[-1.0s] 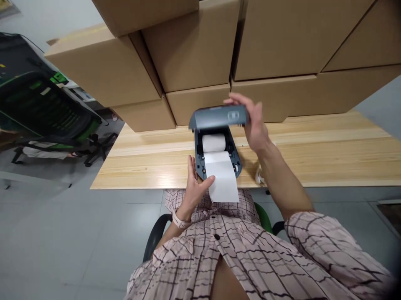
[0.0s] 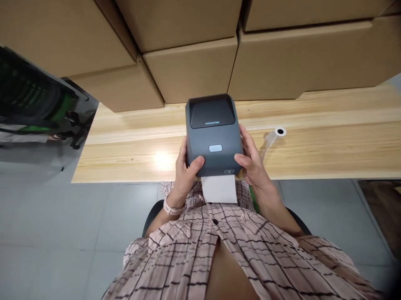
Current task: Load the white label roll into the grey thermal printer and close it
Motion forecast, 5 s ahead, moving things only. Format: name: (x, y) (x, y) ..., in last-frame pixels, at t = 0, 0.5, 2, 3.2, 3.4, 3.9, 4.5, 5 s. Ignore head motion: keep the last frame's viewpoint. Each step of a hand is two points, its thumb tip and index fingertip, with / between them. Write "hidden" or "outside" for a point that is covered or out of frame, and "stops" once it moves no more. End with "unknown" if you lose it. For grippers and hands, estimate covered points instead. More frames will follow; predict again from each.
grey thermal printer: (214, 137) (214, 138) (213, 132) (210, 113) stops
large white label roll: (219, 188) (221, 189) (210, 133) (210, 130) (211, 131) (269, 99) (246, 111) (246, 111)
small white paper roll: (278, 134) (278, 134) (278, 134) (278, 134) (278, 134) (278, 134) (278, 134) (291, 133)
left hand: (203, 154)/(193, 134) (220, 198)/(215, 206) (170, 136)/(177, 115) (192, 137)/(193, 124) stops
right hand: (235, 154)/(239, 123) (234, 152)/(240, 123) (256, 136)/(268, 87) (205, 141)/(194, 120) (209, 143)/(191, 116) (261, 107)/(261, 68) (280, 117)/(275, 100) (290, 142)/(251, 128)

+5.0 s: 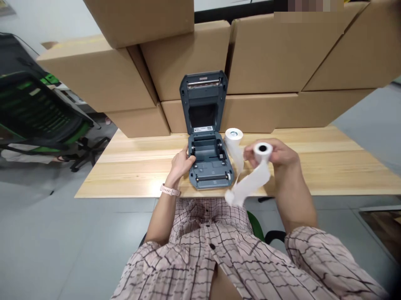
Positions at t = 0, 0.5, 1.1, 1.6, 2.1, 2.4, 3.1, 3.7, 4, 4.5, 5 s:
grey thermal printer: (206, 137) (207, 137) (206, 137) (206, 136) (205, 137) (206, 142) (210, 155) (210, 156) (209, 157) (209, 155) (210, 151)
small white paper roll: (263, 152) (205, 162) (207, 160) (208, 160) (208, 159) (208, 160) (216, 192) stops
left hand: (192, 158)/(194, 145) (193, 158)/(191, 144) (198, 154)/(191, 145) (199, 153)/(191, 145) (211, 180)/(187, 161) (209, 184)/(183, 164) (201, 166)/(192, 151) (205, 188)/(213, 203) (220, 189)/(217, 202) (179, 179)/(187, 174) (182, 161)/(184, 152)
right hand: (261, 157)/(237, 150) (205, 167)/(196, 155) (206, 202)/(201, 175) (209, 197)/(202, 177) (236, 78)/(236, 65) (246, 78)/(217, 80) (223, 166)/(231, 146) (224, 167)/(230, 146) (223, 167)/(219, 151) (216, 171)/(210, 163) (231, 158)/(225, 144)

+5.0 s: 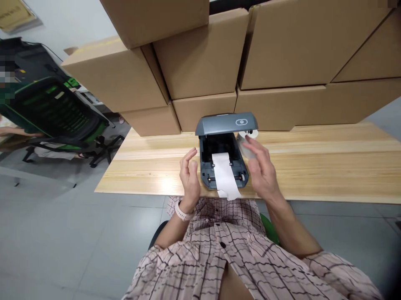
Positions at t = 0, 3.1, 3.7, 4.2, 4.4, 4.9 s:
grey thermal printer: (224, 150) (218, 135) stops
large white label roll: (248, 138) (242, 130) (218, 151) stops
left hand: (194, 160)/(196, 151) (204, 156)/(200, 135) (203, 156)/(200, 136) (205, 155)/(202, 139) stops
right hand: (248, 158)/(240, 144) (240, 151)/(234, 137) (214, 160)/(208, 146) (218, 197)/(213, 176) (212, 200)/(209, 179) (218, 181)/(216, 165)

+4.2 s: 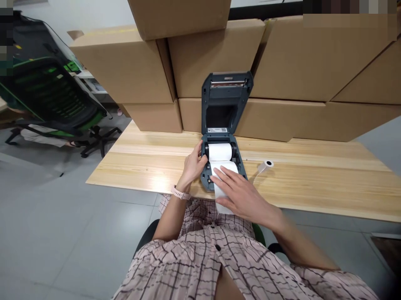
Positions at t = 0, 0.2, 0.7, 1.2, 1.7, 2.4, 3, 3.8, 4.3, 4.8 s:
grey thermal printer: (220, 137) (220, 138) (221, 137) (220, 137) (221, 136) (221, 138) (227, 156) (224, 158) stops
large white label roll: (220, 152) (221, 152) (222, 152) (221, 153) (223, 153) (223, 155) (230, 189) (230, 189) (225, 205) (226, 206)
left hand: (205, 156)/(204, 139) (206, 156)/(205, 139) (206, 155)/(204, 140) (207, 154)/(205, 140) (208, 156)/(201, 143) (216, 173)/(200, 153) (189, 162)/(179, 145) (213, 169)/(206, 155) (220, 204)/(215, 202) (213, 196)/(211, 203)
right hand: (216, 198)/(212, 177) (210, 201)/(208, 180) (217, 183)/(215, 167) (223, 190)/(218, 177) (223, 193)/(218, 178) (248, 150)/(243, 133) (273, 139)/(235, 137) (237, 170)/(242, 148) (235, 176)/(225, 165) (233, 179)/(229, 162)

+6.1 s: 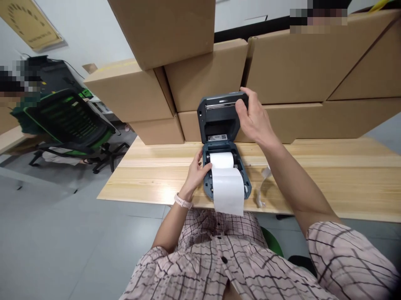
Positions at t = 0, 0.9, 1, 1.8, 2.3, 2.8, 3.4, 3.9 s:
large white label roll: (222, 160) (221, 160) (222, 161) (247, 144) stops
small white paper roll: (266, 172) (266, 172) (266, 172) (266, 172) (266, 172) (323, 185) (220, 168) (221, 170)
left hand: (213, 161)/(205, 146) (208, 166)/(208, 156) (208, 167)/(208, 156) (207, 167)/(209, 156) (207, 166)/(210, 157) (207, 167)/(210, 157) (207, 166)/(205, 153) (207, 166)/(206, 152)
right hand: (237, 102)/(236, 88) (217, 170)/(208, 152) (218, 170)/(206, 151) (243, 149)/(240, 128) (273, 171)/(266, 154) (318, 191)/(276, 174) (218, 172)/(210, 162) (222, 184)/(213, 182)

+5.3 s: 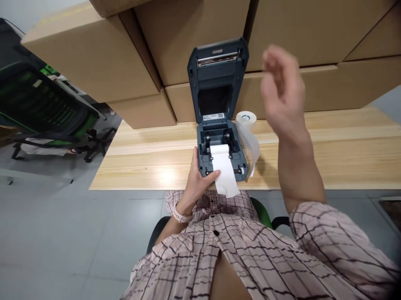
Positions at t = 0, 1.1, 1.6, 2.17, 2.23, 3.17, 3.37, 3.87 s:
grey thermal printer: (217, 126) (221, 148) (221, 150) (219, 149) (220, 149) (218, 126) stops
small white paper roll: (219, 151) (227, 189) (228, 190) (227, 190) (227, 190) (227, 190) (227, 190) (218, 152)
left hand: (221, 170)/(196, 145) (213, 163)/(198, 143) (230, 187)/(235, 197) (211, 183)/(212, 198) (199, 178)/(204, 195) (208, 145)/(198, 132) (209, 146)/(199, 132) (207, 147)/(194, 127)
right hand: (259, 79)/(259, 54) (239, 169)/(230, 163) (243, 170)/(227, 156) (221, 167)/(220, 163) (219, 164)/(219, 163) unknown

